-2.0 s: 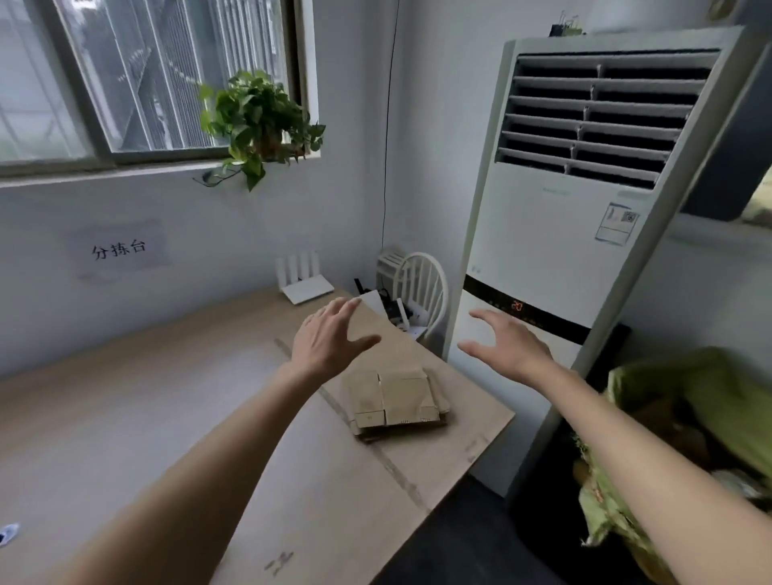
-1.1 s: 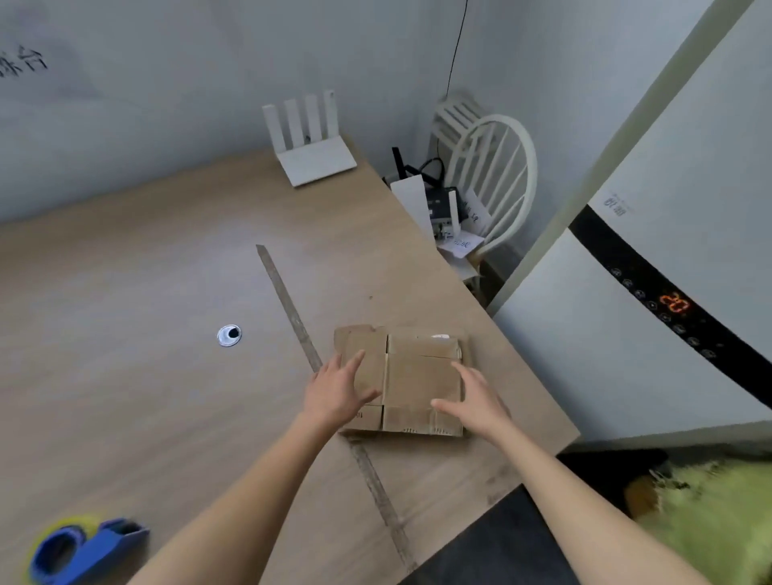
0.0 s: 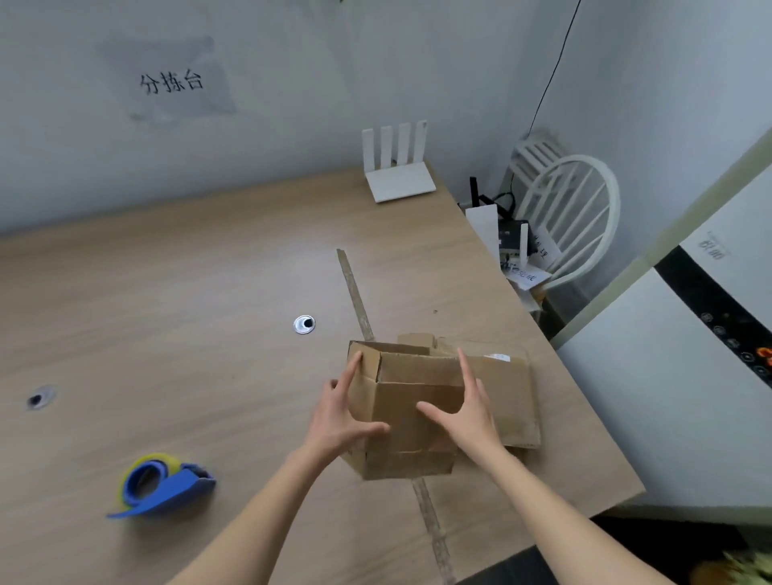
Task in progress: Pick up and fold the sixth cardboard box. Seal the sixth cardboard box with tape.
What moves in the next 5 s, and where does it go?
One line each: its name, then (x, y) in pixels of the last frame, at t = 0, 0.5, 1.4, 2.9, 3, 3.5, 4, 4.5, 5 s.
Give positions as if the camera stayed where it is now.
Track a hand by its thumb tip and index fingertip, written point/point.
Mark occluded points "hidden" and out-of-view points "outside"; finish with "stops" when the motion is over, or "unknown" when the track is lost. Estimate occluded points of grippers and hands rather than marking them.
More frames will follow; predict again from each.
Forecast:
small brown cardboard box: (403, 410) (297, 481) (273, 526) (269, 536) (269, 536) (277, 542) (273, 551) stops
blue tape dispenser with yellow roll: (163, 487) (163, 487) (163, 487) (157, 488) (158, 484) (167, 574) (197, 573) (233, 560) (239, 550)
left hand: (392, 429)/(359, 352) (269, 537)/(251, 464) (223, 577)/(201, 532) (190, 500)/(169, 461) (187, 491)/(174, 457) (190, 553)/(204, 525) (225, 544)/(232, 523) (261, 533)/(249, 522) (270, 524)/(262, 499)
right hand: (418, 404)/(461, 347) (333, 491)/(326, 493) (274, 555)/(286, 509) (260, 543)/(267, 493) (259, 542)/(266, 492) (265, 547)/(269, 494) (248, 545)/(244, 537) (311, 508)/(307, 509) (307, 511)/(314, 494)

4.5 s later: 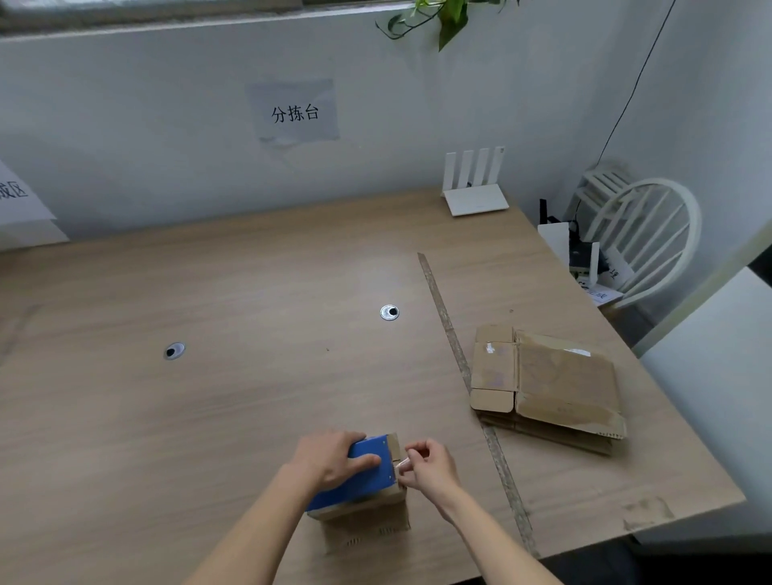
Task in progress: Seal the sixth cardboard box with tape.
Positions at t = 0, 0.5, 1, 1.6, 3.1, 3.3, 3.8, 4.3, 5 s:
small brown cardboard box: (363, 507) (364, 505) (361, 503) (346, 484) (362, 453) (357, 450) (358, 435) (346, 428) (335, 427)
blue tape dispenser with yellow roll: (356, 473) (359, 467) (357, 465) (246, 508) (258, 471) (260, 471) (254, 475) (257, 474) (237, 447)
left hand: (381, 452)/(364, 449) (386, 449)/(371, 435) (383, 447)/(371, 437) (277, 486)/(271, 478) (285, 479)/(272, 447) (288, 472)/(269, 449) (365, 485)/(357, 437) (300, 482)/(271, 446) (269, 461)/(262, 427)
right hand: (412, 452)/(409, 451) (405, 458)/(410, 446) (392, 451)/(400, 450) (384, 450)/(393, 447) (382, 404)/(379, 397) (365, 400)/(361, 395) (366, 461)/(367, 421) (360, 442)/(355, 408) (285, 426)/(280, 399)

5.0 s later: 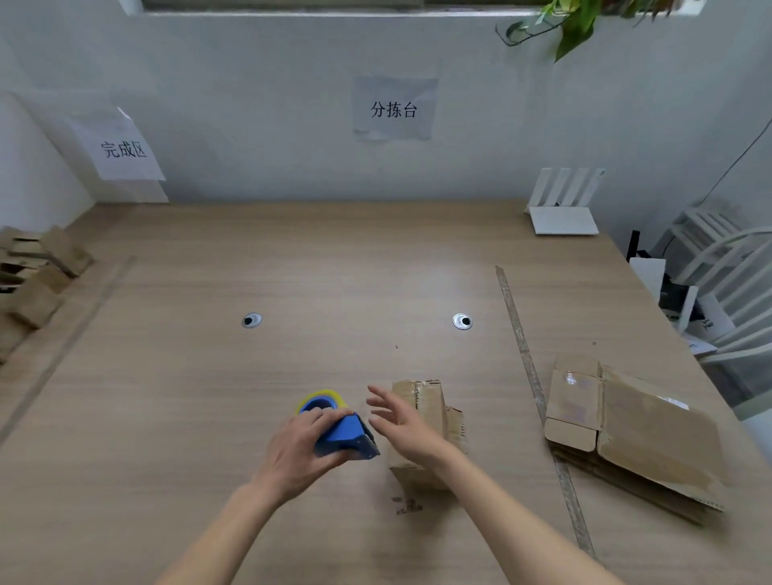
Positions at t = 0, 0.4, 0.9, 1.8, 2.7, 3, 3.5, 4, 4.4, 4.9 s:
small brown cardboard box: (426, 428) (426, 428) (426, 428) (431, 425) (430, 423) (426, 421) (433, 428) (450, 427) (445, 430) (446, 441)
blue tape dispenser with yellow roll: (337, 428) (344, 428) (337, 461) (371, 454) (379, 463) (375, 462) (389, 474) (394, 476) (387, 474) (342, 450)
left hand: (356, 448)/(351, 413) (358, 442)/(357, 399) (362, 445)/(354, 429) (393, 445)/(377, 434) (401, 453)/(376, 450) (400, 450)/(376, 449) (413, 463)/(388, 458) (418, 466)/(397, 454) (421, 457)/(400, 451) (370, 475)/(360, 440)
right hand: (373, 417)/(367, 389) (370, 412)/(369, 413) (446, 457)/(443, 463) (435, 437)/(460, 423) (408, 460)/(461, 414) (409, 462)/(459, 412) (422, 473)/(469, 415) (435, 467)/(487, 415) (436, 471)/(484, 418) (495, 454)/(464, 394)

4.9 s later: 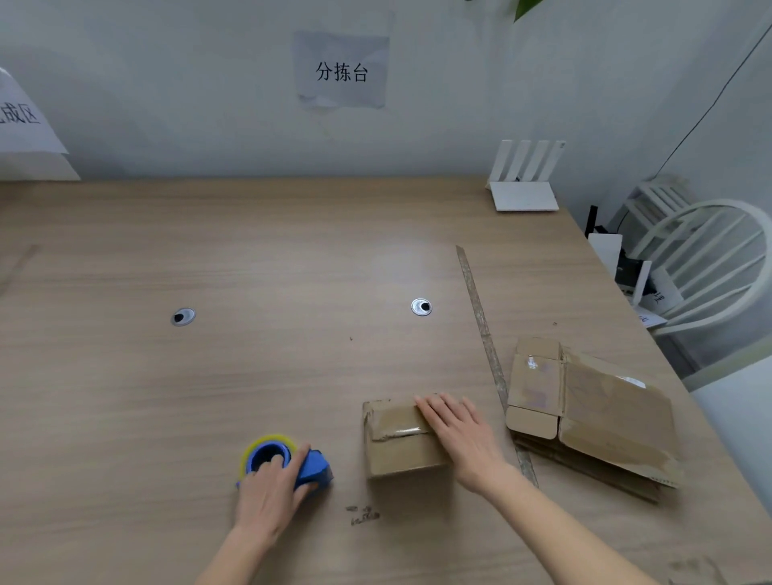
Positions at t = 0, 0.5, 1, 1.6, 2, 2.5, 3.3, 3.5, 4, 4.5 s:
small brown cardboard box: (404, 440) (416, 432) (395, 423) (394, 429) (403, 428) (403, 428) (403, 428) (403, 428) (403, 428) (399, 419)
blue tape dispenser with yellow roll: (283, 466) (279, 466) (279, 466) (280, 466) (292, 461) (296, 426) (344, 478) (352, 478) (361, 471) (360, 467)
left hand: (318, 488)/(308, 449) (395, 445)/(392, 405) (407, 463)/(394, 414) (327, 472)/(303, 428) (324, 472)/(311, 432) (332, 451)/(324, 398) (375, 460)/(363, 430) (381, 459)/(367, 433) (382, 454)/(363, 428) (381, 451)/(364, 427)
right hand: (455, 455)/(420, 392) (449, 448)/(452, 415) (422, 433)/(413, 401) (419, 428)/(415, 398) (404, 426)/(400, 394) (356, 420)/(331, 417) (476, 469)/(471, 463) (481, 464)/(480, 461) (455, 464)/(460, 464) (403, 442)/(439, 413)

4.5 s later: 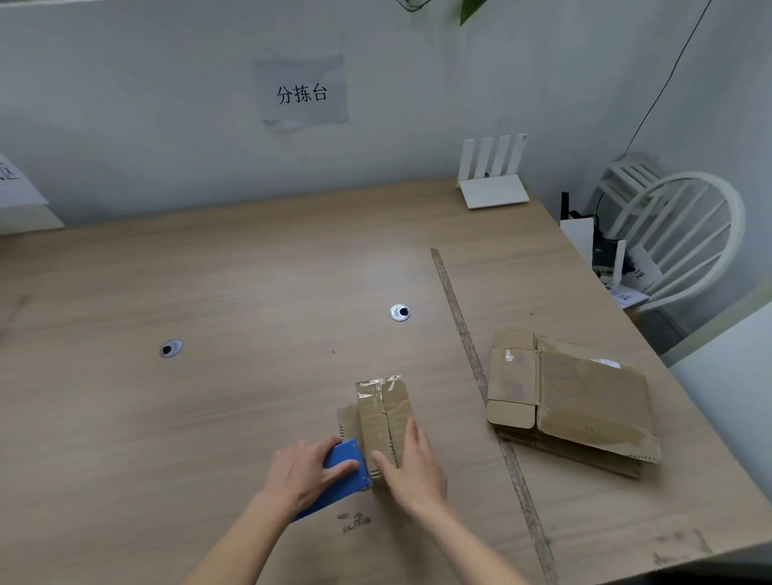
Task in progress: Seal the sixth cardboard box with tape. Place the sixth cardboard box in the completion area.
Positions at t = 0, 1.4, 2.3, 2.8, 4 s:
small brown cardboard box: (382, 425) (377, 431) (375, 252) (270, 203) outside
blue tape dispenser with yellow roll: (334, 476) (285, 463) (309, 452) stops
left hand: (356, 458)/(342, 437) (339, 454)/(330, 432) (329, 282)/(332, 273) (262, 241)/(197, 193) outside
right hand: (378, 448)/(414, 415) (361, 454)/(414, 415) (379, 275)/(413, 276) (294, 209)/(312, 117) outside

